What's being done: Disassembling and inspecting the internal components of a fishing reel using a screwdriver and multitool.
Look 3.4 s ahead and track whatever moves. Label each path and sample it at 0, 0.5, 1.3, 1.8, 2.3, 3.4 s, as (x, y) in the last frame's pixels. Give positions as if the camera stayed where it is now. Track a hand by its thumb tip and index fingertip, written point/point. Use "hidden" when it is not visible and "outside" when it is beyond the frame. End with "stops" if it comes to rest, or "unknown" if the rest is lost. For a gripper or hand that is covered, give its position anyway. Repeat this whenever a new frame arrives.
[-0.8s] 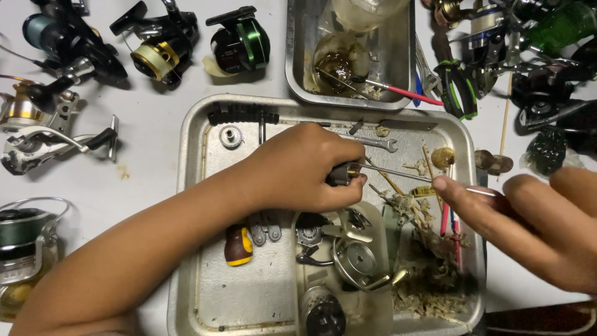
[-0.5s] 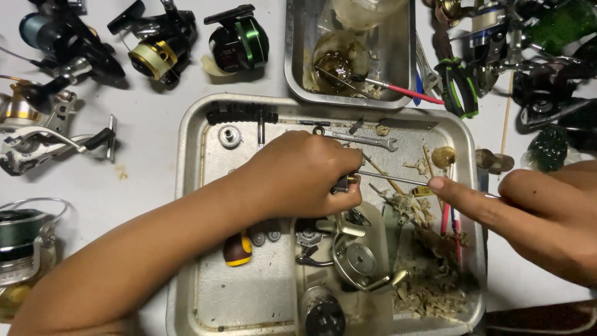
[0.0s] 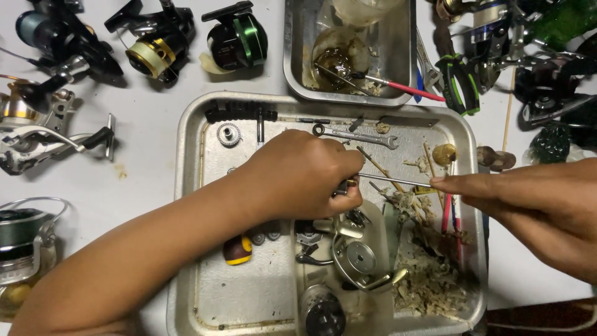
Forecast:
dark fishing reel body: (343, 185) (343, 180) (340, 184) (336, 172) (336, 176) (336, 184)
long thin screwdriver: (431, 186) (430, 183) (427, 189) (445, 187) (442, 195) (430, 197)
left hand: (356, 192)/(338, 184) (354, 184)/(336, 178) (352, 188)/(333, 179) (361, 175)/(339, 173) (359, 177)/(345, 176) (348, 182)/(332, 176)
right hand: (472, 209)/(435, 173) (481, 198)/(437, 176) (484, 219)/(425, 180) (508, 204)/(462, 188) (493, 239)/(448, 194) (474, 225)/(428, 190)

